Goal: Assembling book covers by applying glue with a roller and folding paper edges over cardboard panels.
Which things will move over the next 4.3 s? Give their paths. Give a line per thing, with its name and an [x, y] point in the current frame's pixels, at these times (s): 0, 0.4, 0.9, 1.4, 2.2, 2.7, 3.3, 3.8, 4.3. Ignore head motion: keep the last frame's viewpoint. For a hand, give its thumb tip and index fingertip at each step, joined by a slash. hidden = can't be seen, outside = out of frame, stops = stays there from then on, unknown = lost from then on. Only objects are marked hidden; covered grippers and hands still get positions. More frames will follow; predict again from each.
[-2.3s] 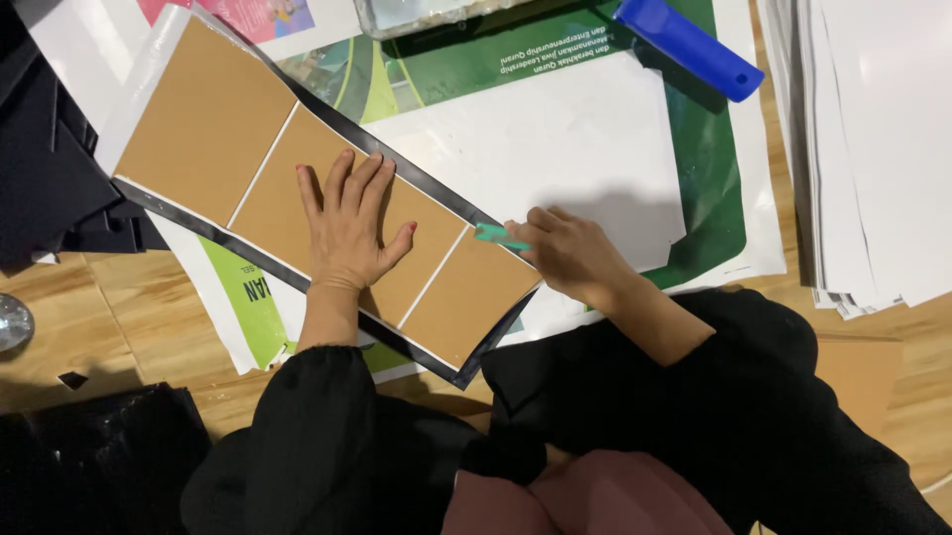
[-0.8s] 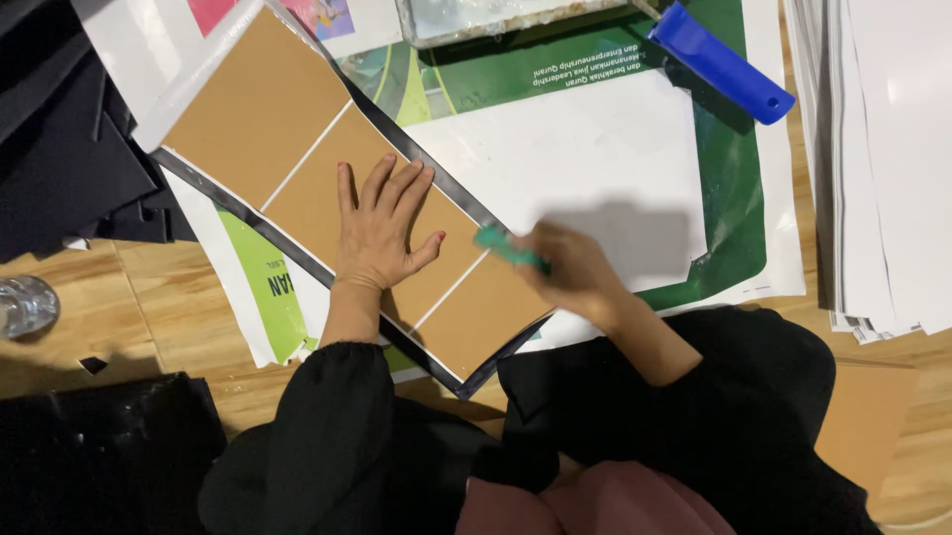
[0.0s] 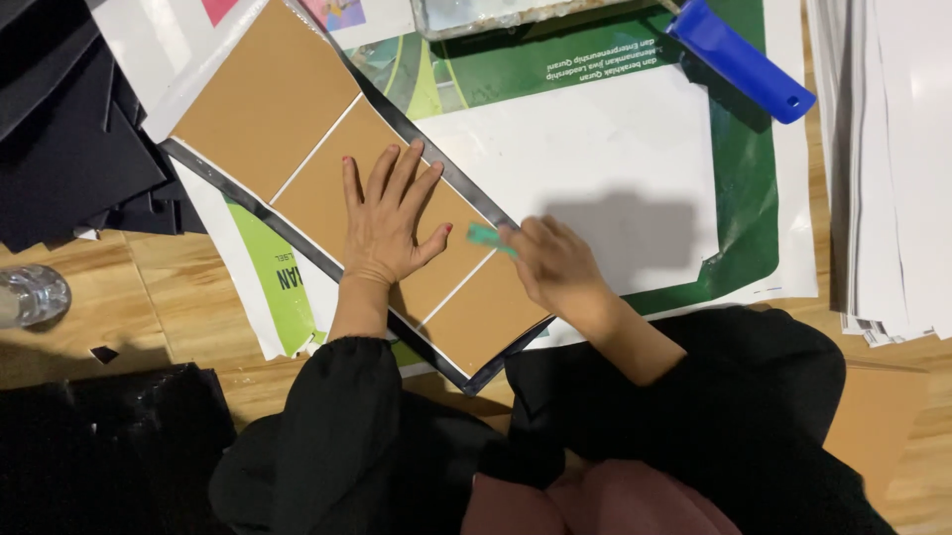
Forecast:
three-panel cardboard book cover with black edges: [359, 190] [352, 197] [356, 197] [396, 243] [383, 244] [375, 232] [370, 233] [373, 237] [382, 240]
small green plastic creasing tool: [497, 241] [464, 190] [463, 210] [509, 218] [410, 191] [345, 74] [294, 87] [346, 136] [403, 145]
left hand: [448, 225]/[439, 166] [442, 222]/[414, 148] [447, 228]/[424, 152] [441, 196]/[423, 142] [360, 178]/[354, 124] [363, 182]/[352, 129] [355, 181]/[347, 165] [359, 180]/[293, 120] [377, 197]/[334, 114]
right hand: [512, 257]/[508, 244] [477, 204]/[468, 182] [482, 224]/[481, 211] [516, 233]/[518, 210] [423, 190]/[416, 173] [363, 110]/[355, 87] [331, 104]/[309, 95] [367, 139]/[354, 119] [422, 168]/[415, 149]

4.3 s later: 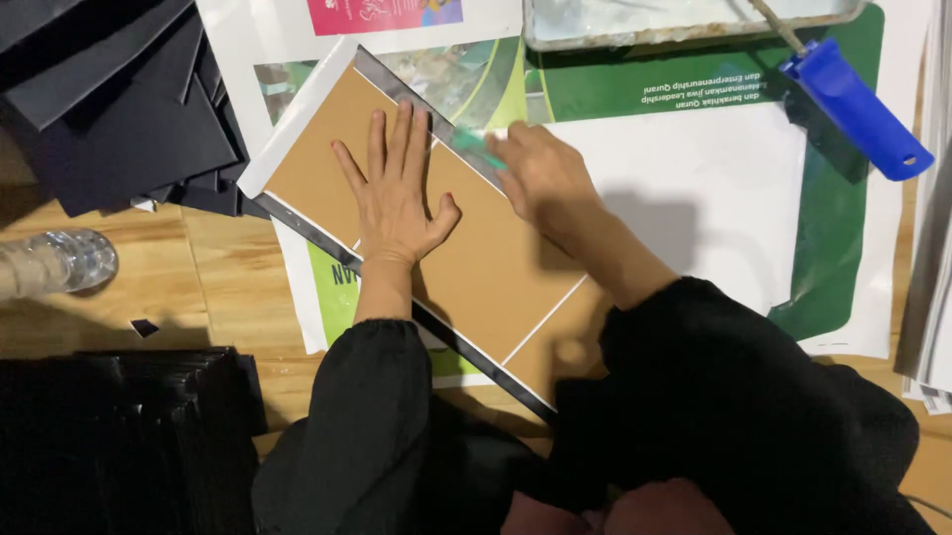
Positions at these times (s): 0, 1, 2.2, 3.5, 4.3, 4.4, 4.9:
three-panel cardboard book cover with black edges: [446, 245] [453, 250] [456, 273] [426, 253] [430, 247] stops
small green plastic creasing tool: [480, 150] [604, 268] [724, 275] [636, 275] [660, 290] [666, 253] [601, 323]
left hand: [446, 200]/[418, 111] [448, 193]/[438, 124] [539, 308]/[570, 257] [576, 281]/[602, 233] [550, 287]/[590, 219] [542, 285]/[586, 217] [548, 266]/[584, 217]
right hand: [497, 176]/[492, 155] [605, 287]/[606, 264] [705, 299]/[725, 271] [629, 312]/[643, 280] [635, 313]/[657, 279] [648, 276]/[669, 245] [610, 346]/[602, 318]

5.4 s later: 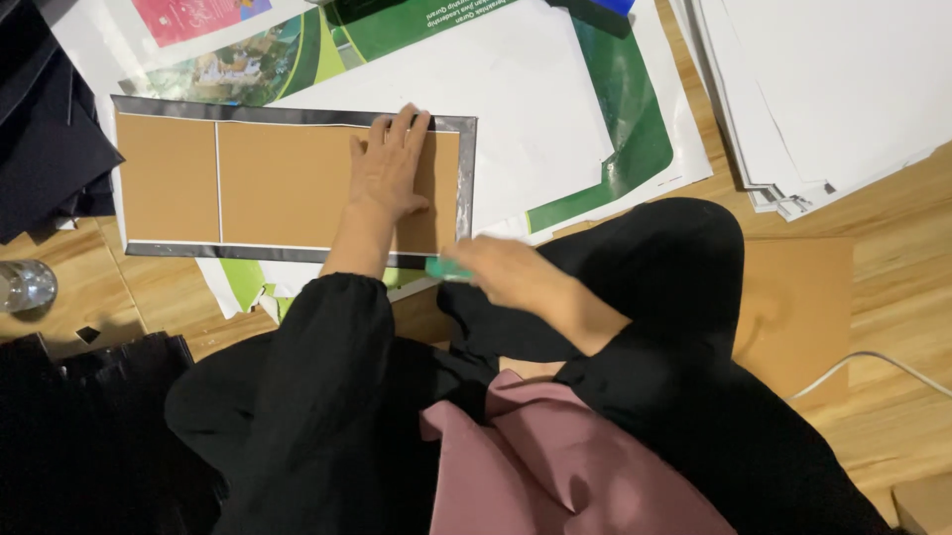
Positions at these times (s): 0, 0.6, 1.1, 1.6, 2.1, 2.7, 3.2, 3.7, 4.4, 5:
three-panel cardboard book cover with black edges: [295, 184] [295, 188] [281, 188] [308, 192] [329, 195] [321, 195] stops
small green plastic creasing tool: [451, 270] [574, 135] [574, 141] [574, 141] [574, 141] [574, 141] [574, 141] [559, 130] [461, 121] [477, 199]
left hand: [421, 207]/[422, 116] [418, 209]/[428, 111] [314, 170]/[290, 123] unknown
right hand: [480, 276]/[451, 253] [547, 152]/[582, 111] [561, 133]/[585, 105] [618, 105]/[521, 130] [482, 192]/[488, 134] [476, 187]/[485, 129] [482, 221]/[481, 171] [556, 159]/[569, 126] [489, 148]/[473, 116] [492, 224]/[488, 201]

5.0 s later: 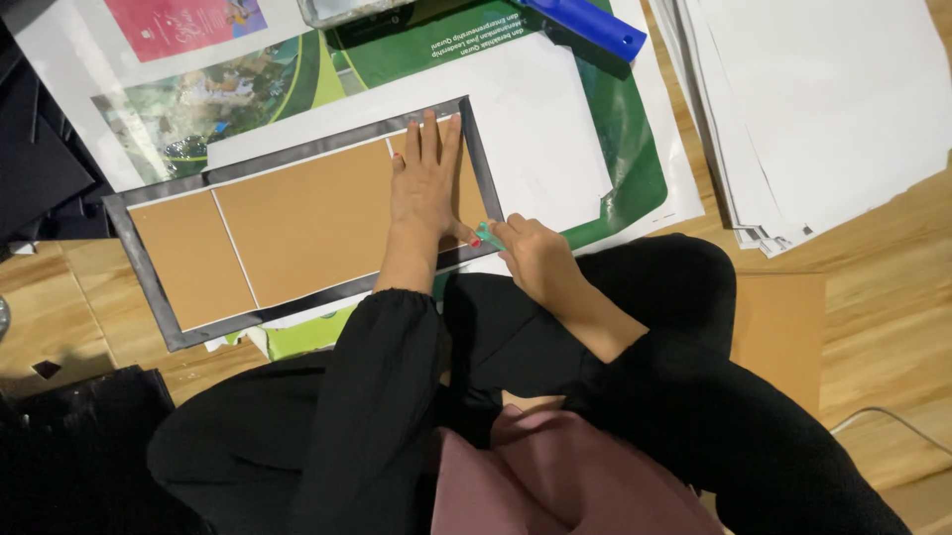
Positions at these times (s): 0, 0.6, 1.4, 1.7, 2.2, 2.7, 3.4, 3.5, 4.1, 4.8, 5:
three-panel cardboard book cover with black edges: [309, 223] [314, 221] [319, 228] [316, 226] [328, 219] [328, 219] [328, 219] [331, 209] [224, 246] [329, 177] [326, 174]
small green plastic creasing tool: [491, 238] [473, 106] [476, 167] [498, 245] [546, 249] [578, 253] [543, 200] [542, 198] [523, 182] [496, 197] [433, 180]
left hand: [473, 244]/[450, 119] [473, 246]/[440, 122] [474, 243]/[435, 121] [465, 245]/[437, 131] [169, 382]/[158, 362] outside [281, 320]/[175, 268] [223, 279]/[133, 282] [97, 368]/[93, 363] [433, 281]/[424, 252] [432, 295]/[364, 212]
right hand: [498, 257]/[495, 233] [475, 130]/[475, 99] [476, 176]/[474, 148] [508, 253]/[497, 228] [532, 231]/[564, 198] [571, 236]/[574, 205] [545, 202]/[552, 182] [542, 198]/[552, 177] [526, 187]/[533, 169] [493, 203]/[493, 178] [440, 193]/[434, 158]

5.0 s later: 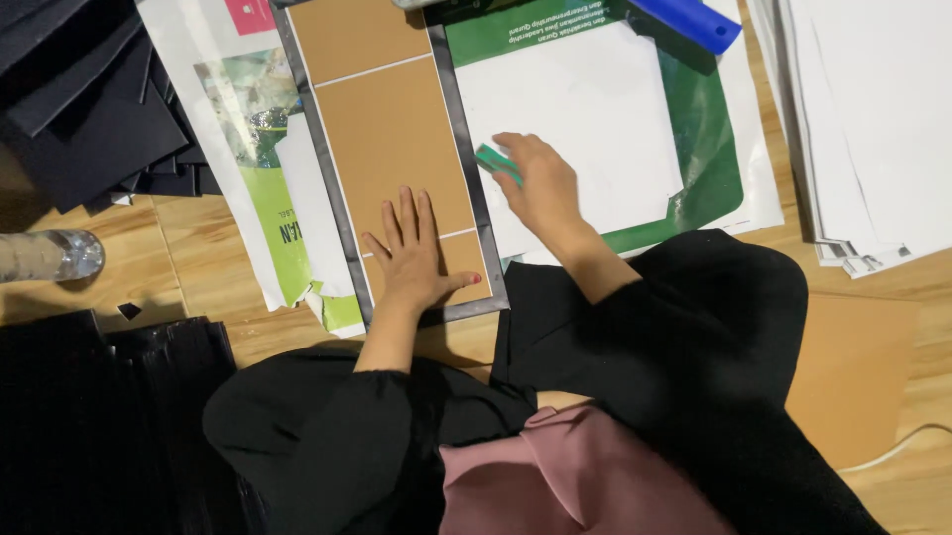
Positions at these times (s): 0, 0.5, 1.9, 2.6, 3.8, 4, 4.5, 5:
small green plastic creasing tool: [500, 165] [474, 230] [494, 190] [503, 208] [505, 203] [490, 217] [506, 292] [530, 218]
left hand: [483, 283]/[425, 194] [476, 290]/[459, 168] [471, 294]/[453, 166] [467, 297]/[454, 169] [466, 298]/[443, 171] [469, 297]/[442, 171] [463, 300]/[465, 184] [497, 225]/[473, 156]
right hand: [501, 181]/[499, 145] [485, 242]/[483, 229] [494, 209]/[499, 188] [497, 226]/[504, 204] [498, 225]/[500, 202] [495, 238]/[494, 215] [506, 302]/[501, 280] [530, 234]/[531, 207]

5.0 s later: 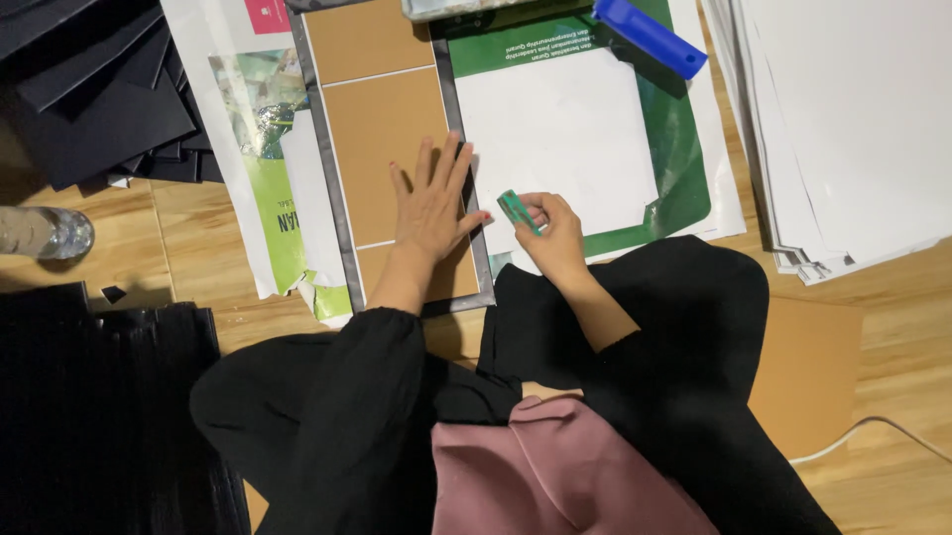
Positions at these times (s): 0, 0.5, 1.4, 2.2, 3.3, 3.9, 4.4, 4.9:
three-panel cardboard book cover with black edges: [394, 159] [389, 172] [384, 165] [389, 177] [203, 106] [360, 204] [352, 198] [348, 203]
small green plastic creasing tool: [519, 213] [453, 88] [450, 60] [501, 153] [606, 160] [541, 182] [467, 91] [495, 189]
left hand: [488, 216]/[469, 151] [479, 222]/[459, 176] [477, 221]/[458, 175] [447, 209]/[410, 173] [41, 64]/[28, 1] [466, 227]/[439, 160] [467, 240]/[443, 163] [466, 243]/[443, 168]
right hand: [518, 227]/[520, 202] [455, 105]/[455, 78] [450, 82]/[455, 55] [496, 168]/[509, 133] [606, 180]/[614, 149] [542, 200]/[541, 158] [487, 108]/[470, 87] [514, 202]/[499, 190]

